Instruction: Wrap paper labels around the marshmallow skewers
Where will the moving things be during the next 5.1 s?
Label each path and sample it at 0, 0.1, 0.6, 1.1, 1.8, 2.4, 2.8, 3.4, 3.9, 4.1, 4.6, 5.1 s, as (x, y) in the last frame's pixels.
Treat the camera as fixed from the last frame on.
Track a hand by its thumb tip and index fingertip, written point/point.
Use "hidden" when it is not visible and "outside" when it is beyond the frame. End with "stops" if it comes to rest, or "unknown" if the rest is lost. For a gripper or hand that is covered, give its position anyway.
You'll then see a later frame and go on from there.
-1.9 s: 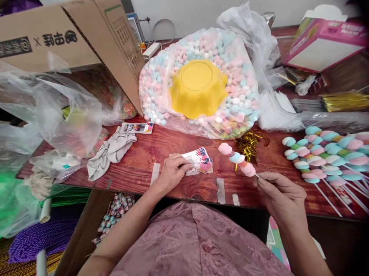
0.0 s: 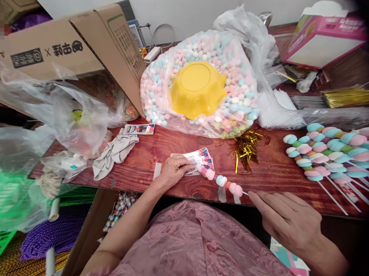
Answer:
marshmallow skewer with pink ends: (221, 180) (220, 180) (211, 171) (208, 169) (204, 175) (214, 172) (208, 176) (201, 178) (204, 180) (202, 179) (198, 176) (192, 182)
printed clear wrapper: (197, 165) (197, 165) (196, 167) (200, 169) (200, 172) (200, 174) (197, 177) (197, 178) (201, 181) (200, 180) (198, 177) (192, 183)
left hand: (195, 167)/(193, 170) (195, 168)/(194, 170) (198, 172)/(197, 164) (205, 173)/(200, 167) unknown
right hand: (264, 204)/(246, 198) (262, 203)/(244, 197) (244, 186)/(233, 183) (240, 182)/(228, 181) (234, 177)/(222, 180) (245, 176)/(237, 175) (243, 182)/(232, 182) (234, 189)/(222, 187) (234, 187)/(220, 187) (222, 181)/(215, 186) (225, 174)/(217, 176) (219, 172)/(214, 176)

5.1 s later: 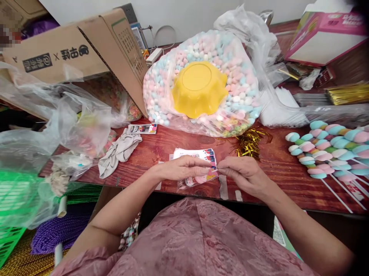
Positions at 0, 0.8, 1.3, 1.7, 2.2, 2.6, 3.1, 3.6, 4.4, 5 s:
marshmallow skewer with pink ends: (194, 179) (198, 185) (185, 195) (188, 182) (190, 169) (192, 160) (208, 165) (205, 166) (197, 180) (207, 171)
printed clear wrapper: (194, 180) (198, 187) (183, 198) (187, 184) (191, 170) (193, 161) (209, 165) (206, 165) (195, 182) (208, 170)
gold twist tie: hidden hidden hidden hidden hidden (244, 159) (213, 164) stops
left hand: (214, 182)/(216, 177) (203, 164)/(202, 177) (206, 185)/(197, 193) (204, 194)/(202, 197) (200, 161)/(194, 171) (200, 160)/(201, 167) (212, 166)/(210, 175) (212, 163)/(206, 175) (213, 172)/(209, 181) (214, 172)/(209, 182)
right hand: (220, 169)/(215, 173) (207, 165)/(201, 165) (211, 184)/(197, 178) (213, 188)/(214, 197) (239, 160)/(243, 162) (245, 162)/(243, 165) (218, 169)/(209, 164) (216, 171)/(216, 167) (248, 172)/(245, 173) (219, 177)/(214, 169)

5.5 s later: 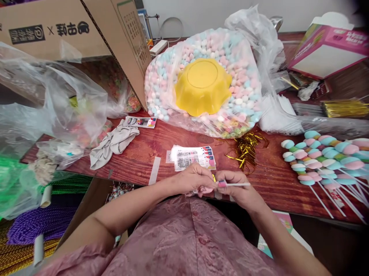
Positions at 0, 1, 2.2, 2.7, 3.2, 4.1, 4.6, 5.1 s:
marshmallow skewer with pink ends: (202, 189) hidden (107, 211) hidden hidden hidden hidden hidden
printed clear wrapper: (201, 190) hidden (107, 211) hidden hidden hidden hidden hidden
gold twist tie: (214, 179) hidden (123, 204) hidden hidden hidden hidden hidden
printed clear wrapper: hidden hidden (149, 168) (154, 165) (201, 174) (199, 166) (198, 164) (201, 166)
left hand: (219, 186)/(209, 192) (216, 176)/(211, 181) (112, 211)/(114, 210) (148, 158)/(144, 163) (196, 171)/(199, 175) (195, 157)/(191, 163) (199, 172)/(192, 172) (196, 172)/(196, 170)
right hand: (215, 186)/(218, 189) (220, 175)/(218, 180) (157, 203)/(151, 204) (190, 196)/(186, 202) (191, 177)/(191, 187) (257, 188)/(255, 185) (205, 171)/(205, 163) (210, 172)/(204, 173)

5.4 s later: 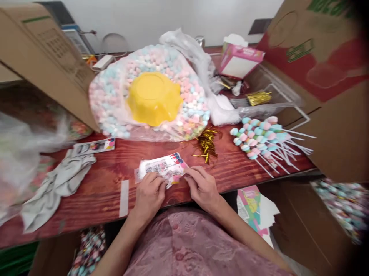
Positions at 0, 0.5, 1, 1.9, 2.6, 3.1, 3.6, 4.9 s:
marshmallow skewer with blue ends: (244, 147) (244, 147) (219, 178) (190, 182) (183, 184) (180, 182) (180, 179) (175, 183)
printed clear wrapper: (172, 176) (170, 176) (167, 181) (165, 185) (166, 184) (163, 185) (168, 181) (168, 188)
left hand: (167, 181)/(168, 184) (168, 182)/(166, 186) (168, 180)/(163, 183) (169, 185)/(165, 188) (168, 186)/(166, 189) (169, 187)/(165, 191) (172, 186)/(171, 175) (171, 194)/(174, 162)
right hand: (192, 176)/(185, 173) (259, 165)/(260, 167) (244, 191)/(243, 191) (227, 185)/(214, 184) (218, 187)/(206, 187) (213, 185)/(202, 184) (209, 180)/(203, 181) (206, 176)/(194, 178)

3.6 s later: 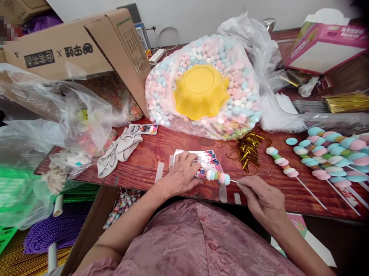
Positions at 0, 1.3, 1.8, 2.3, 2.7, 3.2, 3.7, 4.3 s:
marshmallow skewer with blue ends: (211, 176) (206, 178) (214, 180) (215, 180) (209, 171) (206, 178) (207, 172) (207, 185)
printed clear wrapper: (199, 173) (199, 180) (203, 182) (209, 181) (195, 176) (195, 178) (196, 174) (196, 184)
left hand: (201, 180)/(200, 169) (198, 186)/(208, 158) (205, 192)/(217, 158) (203, 183)/(223, 159) (187, 173)/(194, 163) (198, 180)/(197, 176) (196, 171)/(194, 168) (207, 208)/(208, 193)
right hand: (244, 186)/(236, 186) (240, 181)/(226, 179) (249, 186)/(235, 183) (237, 185)/(228, 186) (237, 179)/(231, 181) (237, 188)/(228, 187) (231, 183)/(226, 187) (240, 191)/(228, 188)

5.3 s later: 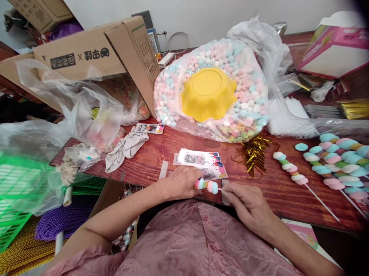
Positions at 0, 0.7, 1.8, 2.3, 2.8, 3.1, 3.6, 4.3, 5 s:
marshmallow skewer with blue ends: (201, 184) (204, 192) (196, 184) (195, 187) (201, 187) (190, 197) (201, 189) (190, 204) (200, 188)
printed clear wrapper: (197, 185) hidden (199, 185) (197, 187) (202, 187) (192, 197) (201, 189) (190, 204) (202, 188)
left hand: (199, 189)/(199, 183) (208, 201)/(210, 192) (203, 195)/(205, 183) (204, 195)/(198, 190) (212, 204)/(209, 195) (210, 187)/(202, 193) (207, 173)/(206, 179) (216, 203)/(204, 208) (211, 188)/(206, 197)
right hand: (228, 191)/(225, 197) (217, 191)/(214, 198) (236, 189)/(232, 195) (227, 188)/(228, 192) (216, 184)/(219, 189) (215, 181)/(216, 186) (208, 175)/(206, 179) (218, 199)/(209, 193) (244, 174)/(241, 174)

